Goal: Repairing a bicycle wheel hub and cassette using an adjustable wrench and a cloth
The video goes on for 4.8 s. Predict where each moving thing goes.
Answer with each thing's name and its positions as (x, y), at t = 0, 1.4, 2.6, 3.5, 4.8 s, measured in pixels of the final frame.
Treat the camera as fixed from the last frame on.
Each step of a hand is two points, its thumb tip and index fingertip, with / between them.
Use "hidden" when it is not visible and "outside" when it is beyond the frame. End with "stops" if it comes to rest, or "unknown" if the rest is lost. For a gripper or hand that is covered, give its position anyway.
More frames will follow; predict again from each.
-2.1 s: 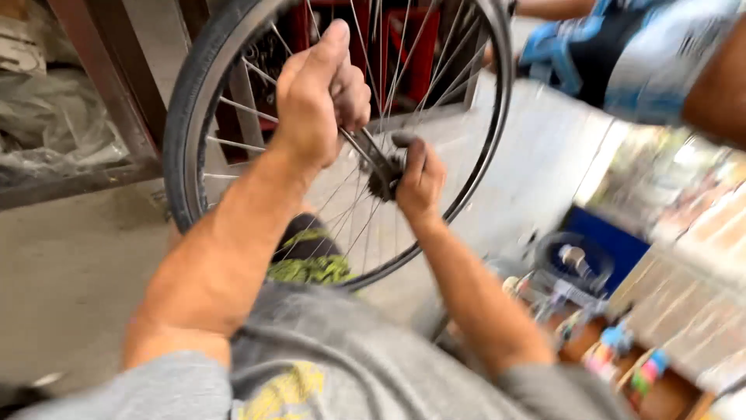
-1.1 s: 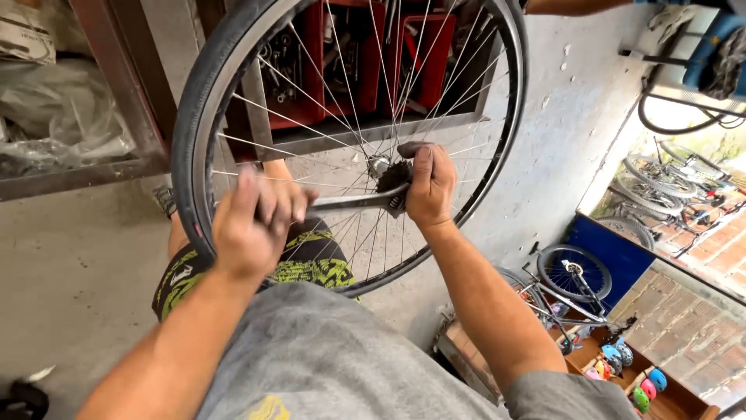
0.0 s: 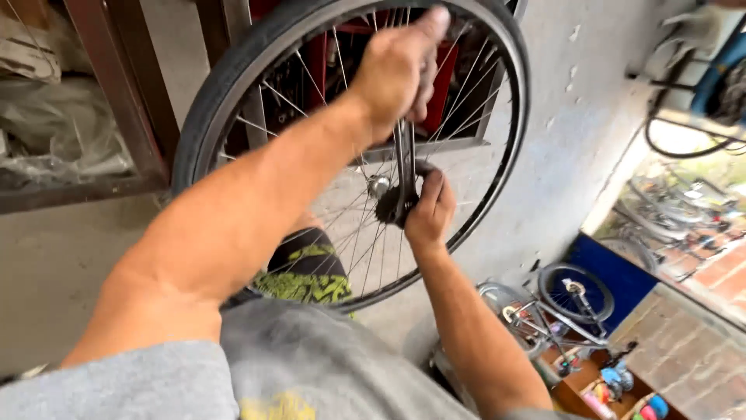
bicycle wheel with cassette: (352, 152) (366, 158) (357, 185) stops
adjustable wrench: (404, 138) outside (42, 316) (33, 414) (48, 399)
left hand: (444, 12)/(425, 75) outside (83, 359)/(78, 344) (58, 402)/outside (70, 392)/(81, 413)
right hand: (439, 170)/(419, 161) (469, 261)/(469, 253) (358, 292)/(371, 261) outside outside

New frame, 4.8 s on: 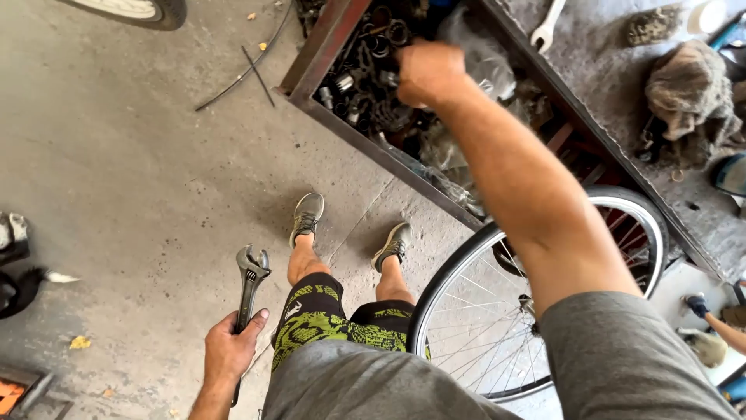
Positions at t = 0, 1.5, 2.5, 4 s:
bicycle wheel with cassette: (539, 297) (539, 297) (560, 302) (621, 349)
adjustable wrench: (246, 308) (411, 274) (404, 288) (436, 291)
metal cassette removal socket: (390, 79) (585, 372) (580, 351) outside
left hand: (264, 313)/(253, 337) (416, 294)/(389, 303) (413, 306)/(390, 315) (434, 309)/(409, 320)
right hand: (415, 86)/(406, 68) (580, 377)/(589, 364) (578, 355)/(578, 355) outside

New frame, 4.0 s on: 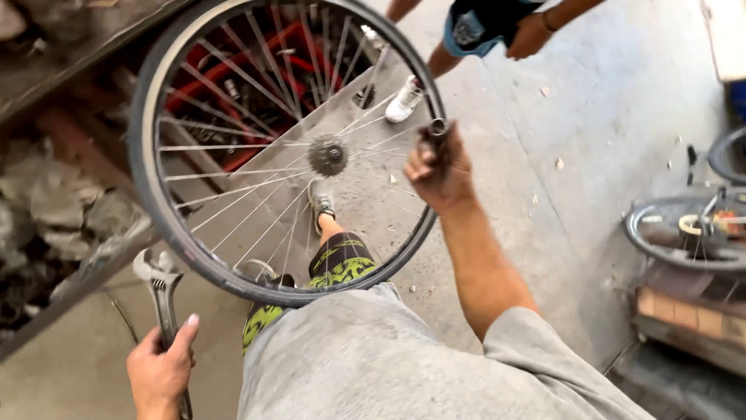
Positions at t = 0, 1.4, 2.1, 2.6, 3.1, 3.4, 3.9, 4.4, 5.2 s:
bicycle wheel with cassette: (289, 146) (312, 141) (323, 124) (322, 123) (322, 125) (321, 128) (318, 134) (308, 144) (308, 144)
adjustable wrench: (167, 321) (175, 351) (196, 318) (205, 320) (207, 319) (211, 318) (212, 325) (215, 329) (186, 362)
metal cassette removal socket: (437, 132) (348, 160) (366, 155) (367, 157) (366, 156) (366, 157) (372, 159) (374, 186) hidden
left hand: (193, 321)/(178, 358) (200, 350)/(182, 385) (222, 324)/(203, 353) (229, 324)/(211, 352) (233, 323)/(216, 351) (235, 324)/(213, 354) (235, 331)/(213, 361) (233, 340)/(206, 377) (215, 364)/(213, 385)
right hand: (453, 124)/(418, 134) (328, 174)/(334, 140) (348, 156)/(344, 150) (345, 164)/(342, 150) (340, 166)/(343, 147) (340, 168)/(342, 147) (349, 168)/(350, 154) (365, 197)/(358, 185) (62, 315)/(28, 257)

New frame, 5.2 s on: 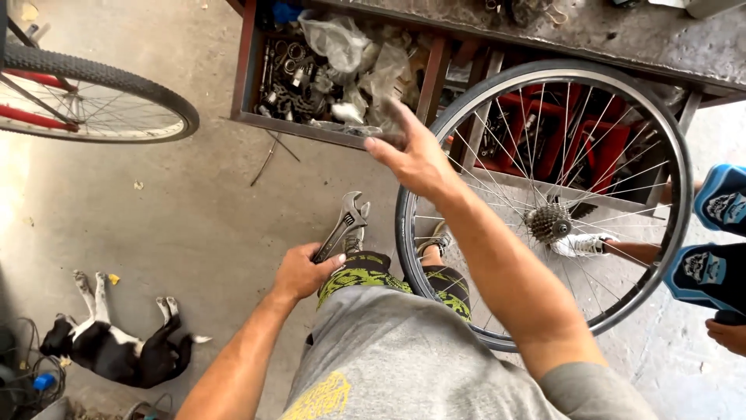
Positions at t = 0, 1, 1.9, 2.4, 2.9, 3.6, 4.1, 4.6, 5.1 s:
bicycle wheel with cassette: (543, 207) (543, 207) (551, 204) (551, 202) (550, 202) (557, 201) (564, 202) (558, 202) (542, 198)
adjustable wrench: (333, 238) (397, 202) (547, 191) (544, 191) (545, 193) (561, 195) (565, 189) (448, 191) (336, 161)
left hand: (345, 259)/(328, 268) (402, 223)/(384, 227) (554, 215)/(549, 206) (553, 219)/(546, 211) (554, 220)/(546, 212) (565, 218)/(561, 211) (564, 224)/(546, 202) (450, 216)/(437, 208) (355, 164)/(343, 169)
right hand: (371, 148)/(387, 103) (554, 252)/(575, 243) (569, 236)/(577, 229) (574, 233)/(578, 229) (574, 231)/(577, 230) (573, 232)/(578, 227) (563, 233)/(569, 227) (564, 237)/(572, 226) (552, 231)/(572, 219)

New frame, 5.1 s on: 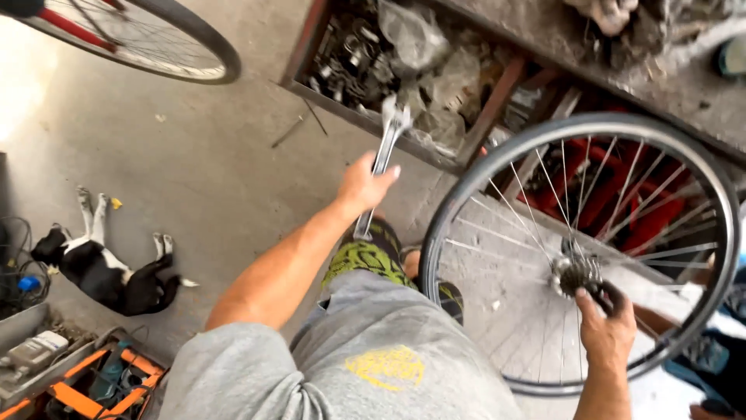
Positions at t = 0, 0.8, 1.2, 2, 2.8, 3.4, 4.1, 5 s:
bicycle wheel with cassette: (579, 254) (561, 232) (563, 236) (556, 239) (560, 240) (562, 238) (564, 241) (564, 247)
adjustable wrench: (381, 161) (425, 136) stops
left hand: (400, 170)/(385, 169) (390, 134)/(392, 133) (341, 79)/(334, 69) (388, 85)/(382, 70) (407, 116)/(397, 108) (407, 117)/(395, 110) (407, 121)/(394, 113) (401, 120)/(393, 115)
right hand: (582, 292)/(604, 285) (561, 274)/(589, 276) (563, 277)/(587, 283) (562, 275)/(587, 283) (566, 275)/(590, 285) (565, 272)/(592, 284) (566, 276)/(594, 287) (567, 279)/(602, 298)

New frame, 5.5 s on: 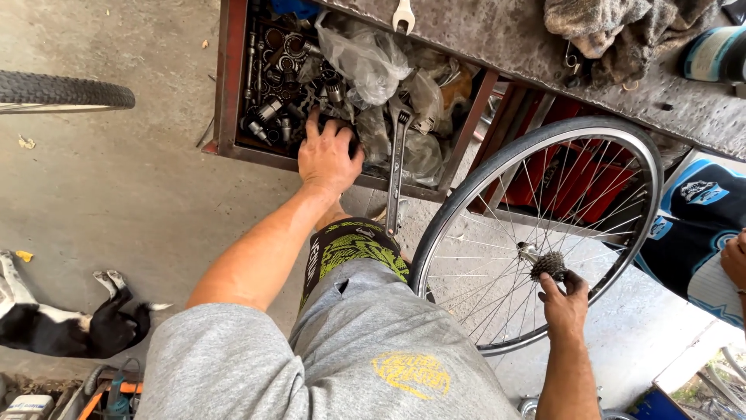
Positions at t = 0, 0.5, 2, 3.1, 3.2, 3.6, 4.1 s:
bicycle wheel with cassette: (536, 236) (536, 237) (543, 241) (573, 277) (571, 277) (568, 275) (578, 280)
left hand: (359, 149)/(349, 143) (359, 150)/(349, 143) (349, 114)/(334, 100) (562, 283)/(574, 280) (562, 283)/(570, 279) (559, 280)/(569, 275) (560, 295)/(582, 277)
right hand: (543, 272)/(571, 277) (544, 273)/(571, 277) (537, 277)/(558, 270) (556, 282)/(572, 270) (556, 282)/(572, 270) (550, 278)/(570, 270) (545, 281)/(567, 268)

